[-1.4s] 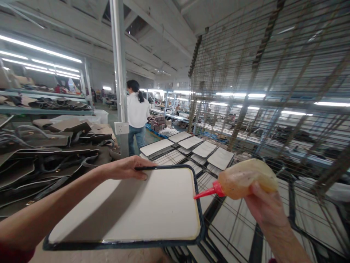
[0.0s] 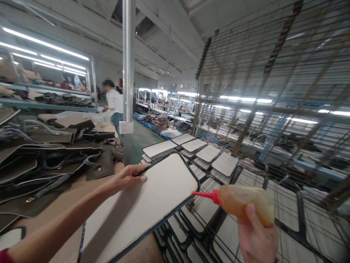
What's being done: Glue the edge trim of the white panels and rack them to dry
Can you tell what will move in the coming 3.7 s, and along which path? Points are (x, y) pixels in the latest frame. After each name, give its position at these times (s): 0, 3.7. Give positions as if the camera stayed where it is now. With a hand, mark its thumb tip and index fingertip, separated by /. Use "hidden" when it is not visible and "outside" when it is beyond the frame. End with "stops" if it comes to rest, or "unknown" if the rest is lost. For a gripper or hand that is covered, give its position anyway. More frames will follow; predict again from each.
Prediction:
glue squeeze bottle with red nozzle: (243, 202) (202, 176)
white panel with black trim: (139, 207) (171, 181)
left hand: (149, 179)/(157, 169) (177, 181)/(173, 183)
right hand: (248, 200)/(252, 195) (210, 172)/(207, 172)

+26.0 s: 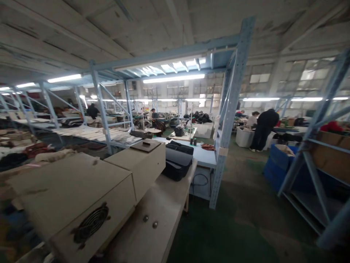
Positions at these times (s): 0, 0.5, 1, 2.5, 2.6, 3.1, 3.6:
black rounded panel: (178, 156) (178, 156) (178, 156) (186, 145) (178, 155) (177, 160) (177, 159)

